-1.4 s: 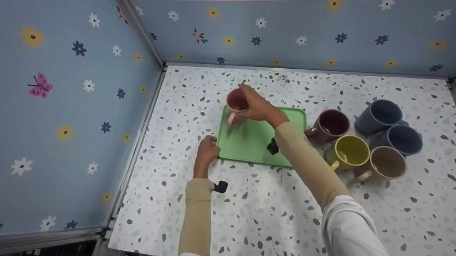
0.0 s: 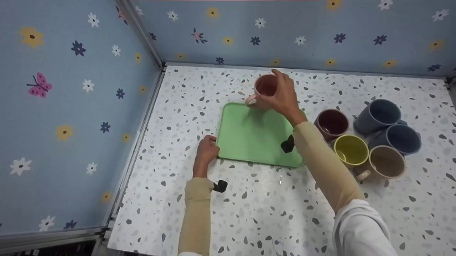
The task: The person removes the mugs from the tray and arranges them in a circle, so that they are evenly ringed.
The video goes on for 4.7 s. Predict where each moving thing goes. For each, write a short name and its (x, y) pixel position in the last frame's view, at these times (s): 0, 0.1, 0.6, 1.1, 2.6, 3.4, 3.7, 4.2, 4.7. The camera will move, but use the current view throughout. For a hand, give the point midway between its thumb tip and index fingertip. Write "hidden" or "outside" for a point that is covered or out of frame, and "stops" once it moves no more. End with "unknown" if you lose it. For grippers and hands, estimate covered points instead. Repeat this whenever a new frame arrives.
pink mug: (266, 90) (272, 89) (295, 87) (316, 87) (338, 97) (342, 99) (343, 100) stops
right hand: (259, 81) (265, 79) (290, 75) (313, 72) (337, 84) (340, 86) (340, 88) (342, 90) (343, 91)

